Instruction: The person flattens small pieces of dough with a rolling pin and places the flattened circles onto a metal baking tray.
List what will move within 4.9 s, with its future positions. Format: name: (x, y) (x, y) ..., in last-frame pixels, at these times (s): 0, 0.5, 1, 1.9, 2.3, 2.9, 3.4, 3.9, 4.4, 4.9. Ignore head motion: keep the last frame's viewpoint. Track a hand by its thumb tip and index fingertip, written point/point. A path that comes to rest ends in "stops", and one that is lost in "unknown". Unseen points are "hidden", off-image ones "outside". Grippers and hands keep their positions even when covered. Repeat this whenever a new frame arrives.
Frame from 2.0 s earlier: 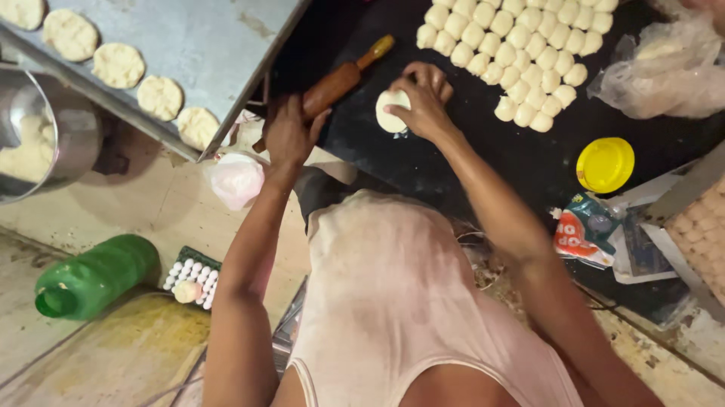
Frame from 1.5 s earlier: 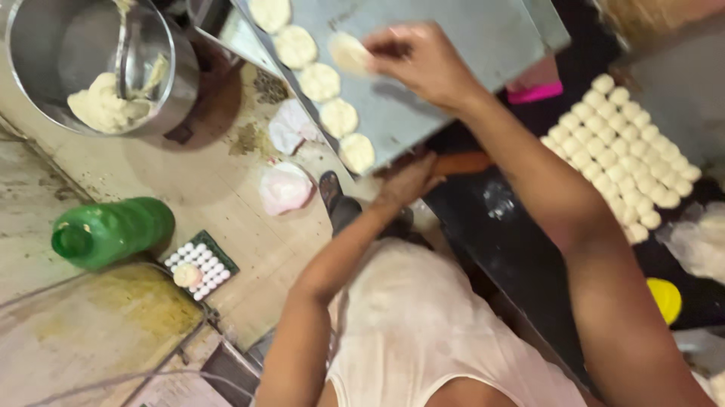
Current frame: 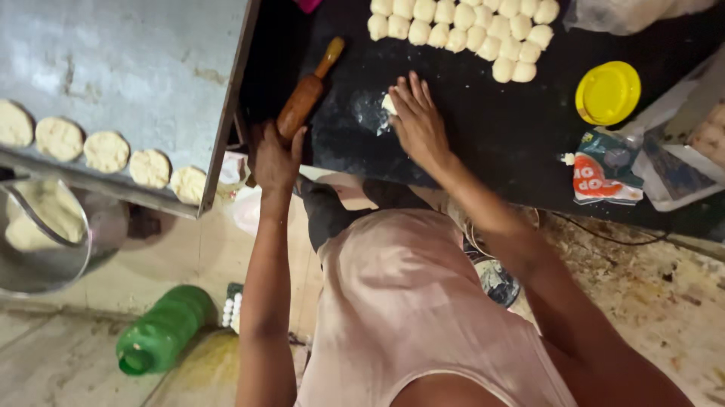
wooden rolling pin: (299, 105) (299, 107) (340, 130) (274, 107) (278, 121) (293, 103) (276, 105) (274, 104) (311, 125) (284, 120)
small dough piece: (391, 104) (366, 109) (361, 128) (294, 141) (158, 151) stops
small dough piece: (503, 70) (503, 70) (503, 70) (503, 70) (503, 70) (503, 70) (374, 99) (340, 108) (330, 111) (332, 113)
left hand: (305, 127)/(271, 119) (307, 137)/(274, 122) (339, 131)/(311, 120) (280, 132)/(255, 118) (276, 142)/(263, 127) (290, 130)/(267, 119) (281, 132)/(250, 123) (280, 135)/(249, 119) (312, 135)/(282, 116) (284, 147)/(260, 135)
right hand: (394, 102)/(387, 77) (358, 156)/(359, 113) (367, 71)/(365, 68) (277, 132)/(280, 132) (128, 117)/(148, 124) (427, 73)/(445, 77) (387, 106)/(380, 83) (343, 145)/(335, 102) (337, 70)/(336, 61) (339, 106)/(345, 83)

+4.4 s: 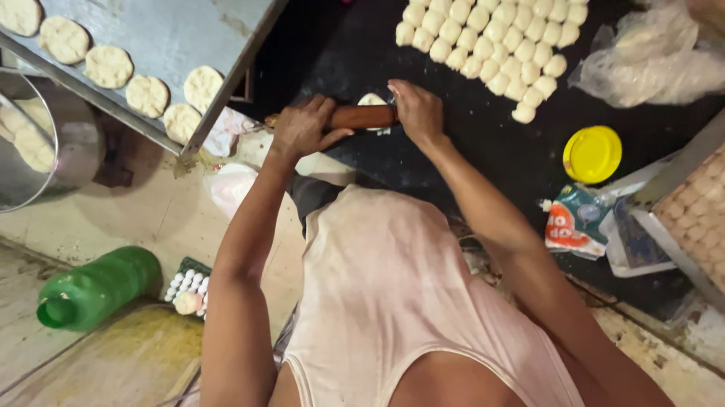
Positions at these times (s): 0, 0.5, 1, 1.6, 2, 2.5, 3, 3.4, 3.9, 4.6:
wooden rolling pin: (352, 118) (326, 106) (309, 108) (312, 114) (322, 109) (315, 104) (327, 91) (353, 103) (305, 103) (287, 128)
small dough piece: (373, 110) (375, 112) (179, 71) (174, 76) stops
small dough piece: (404, 34) (404, 34) (404, 34) (404, 34) (401, 65) (377, 95) (369, 119) (367, 130) (362, 135) (139, 51)
left hand: (350, 127)/(327, 102) (318, 131)/(300, 114) (307, 127)/(286, 107) (307, 130)/(298, 110) (310, 133)/(291, 115) (309, 127)/(284, 111) (324, 114)/(299, 95) (352, 105)/(330, 81) (303, 123)/(280, 105) (286, 144)/(273, 108)
right hand: (393, 74)/(393, 67) (384, 107)/(396, 88) (197, 68)/(200, 68) (251, 60)/(255, 55) (397, 81)/(393, 71) (382, 107)/(372, 90) (353, 141)/(359, 110) (398, 87)/(397, 83) (359, 129)/(361, 121) (85, 23)/(79, 18)

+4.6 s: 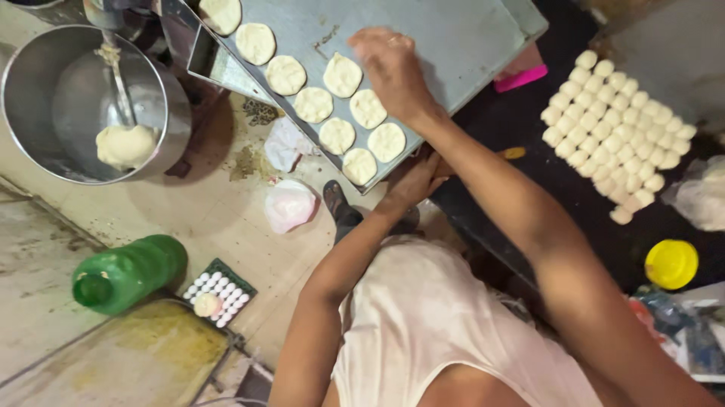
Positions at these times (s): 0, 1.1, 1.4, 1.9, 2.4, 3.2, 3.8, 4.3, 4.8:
wooden rolling pin: (451, 165) (472, 143) (470, 147) (513, 162) (511, 192) (455, 163) (477, 185) (484, 170) (486, 149)
small dough piece: (564, 148) (545, 157) (524, 178) (540, 176) (540, 176) (316, 42) (334, 61) stops
small dough piece: (575, 158) (575, 158) (575, 158) (575, 158) (575, 158) (575, 158) (575, 158) (596, 139) (554, 144)
left hand: (446, 178)/(443, 145) (467, 166)/(444, 150) (465, 168)/(447, 150) (499, 180)/(483, 156) (497, 197)/(492, 170) (450, 177)/(446, 150) (467, 195)/(467, 174) (478, 185)/(462, 164) (487, 165)/(461, 152)
right hand: (360, 58)/(354, 52) (546, 170)/(545, 153) (523, 181)/(522, 158) (551, 162)/(546, 159) (563, 169)/(565, 163) (329, 56)/(324, 57) (476, 44)/(466, 51) (596, 152)/(597, 140) (559, 164)/(553, 149)

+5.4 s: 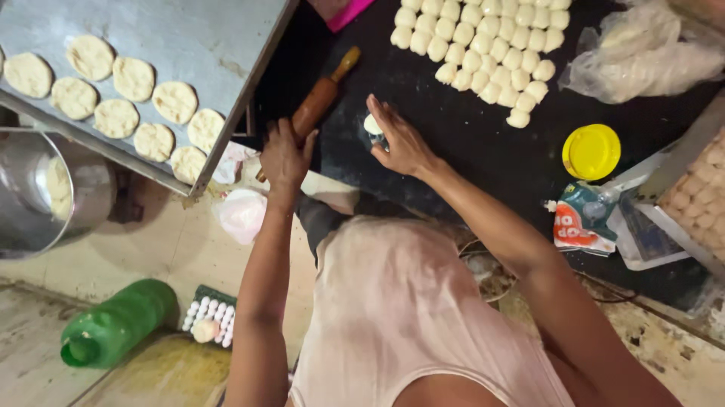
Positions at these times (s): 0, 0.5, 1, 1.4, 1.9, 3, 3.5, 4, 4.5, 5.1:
wooden rolling pin: (313, 109) (350, 120) (323, 129) (285, 108) (295, 138) (338, 105) (330, 109) (330, 110) (370, 112) (353, 137)
small dough piece: (374, 124) (370, 116) (370, 116) (308, 128) (62, 45) stops
small dough piece: (446, 74) (446, 74) (446, 74) (446, 74) (446, 74) (425, 82) (405, 117) (388, 122) (392, 117) (392, 117)
left hand: (316, 129)/(286, 116) (344, 135)/(319, 111) (316, 143)/(298, 119) (288, 131)/(266, 111) (292, 143)/(289, 122) (332, 132)/(309, 116) (330, 133)/(304, 122) (330, 138)/(304, 119) (363, 128)/(338, 106) (341, 156)/(330, 132)
right hand: (374, 141)/(374, 102) (395, 89)/(390, 80) (384, 98)/(396, 76) (274, 129)/(276, 125) outside/(19, 21) (439, 95)/(439, 82) (409, 123)/(412, 93) (379, 150)/(384, 108) (407, 78)/(405, 75) (411, 119)/(422, 99)

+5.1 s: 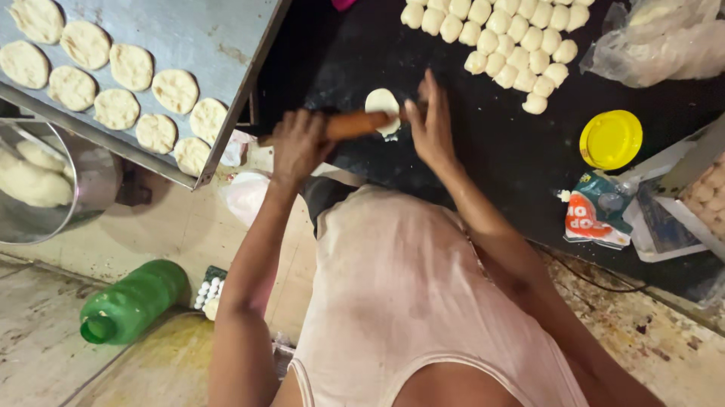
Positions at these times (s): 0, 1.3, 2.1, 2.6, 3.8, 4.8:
wooden rolling pin: (346, 125) (311, 141) (343, 144) (324, 136) (315, 120) (352, 138)
small dough piece: (382, 110) hidden outside stops
small dough piece: (476, 63) (476, 63) (476, 63) (476, 63) (380, 137) (388, 126)
left hand: (333, 145)/(321, 120) (307, 142)/(314, 120) (333, 152)/(343, 137) (310, 157)/(295, 140) (316, 147)/(290, 134) (341, 158)/(322, 137)

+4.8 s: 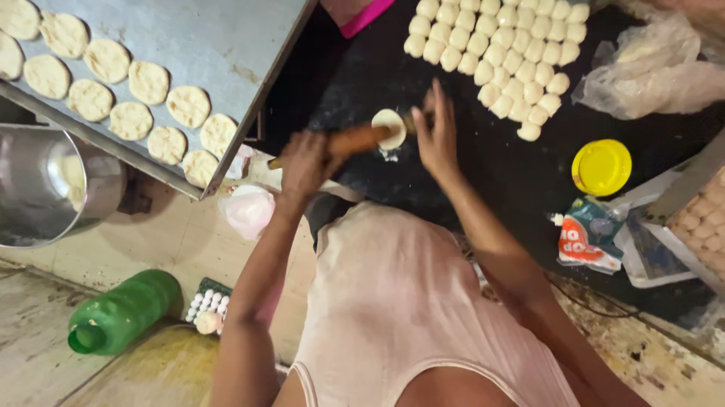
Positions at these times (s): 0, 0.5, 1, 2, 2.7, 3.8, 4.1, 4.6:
wooden rolling pin: (353, 141) (322, 131) (342, 136) (342, 125) (378, 147) (323, 135) (332, 140) (333, 150)
small dough piece: (389, 129) (255, 98) (250, 107) (257, 107) stops
small dough piece: (488, 96) (488, 96) (488, 96) (396, 130) (396, 143) (184, 63) (210, 87) (222, 82)
left hand: (342, 160)/(324, 139) (321, 148)/(297, 129) (328, 156)/(319, 137) (337, 147)/(313, 128) (372, 156)/(351, 134) (324, 151)/(303, 131) (329, 159)/(312, 145) (330, 164)/(316, 142)
right hand: (406, 115)/(418, 98) (281, 96)/(280, 101) (263, 109)/(267, 100) (407, 128)/(396, 117) (420, 109)/(417, 102) (207, 73)/(215, 78) (202, 65)/(213, 65) (223, 72)/(227, 60)

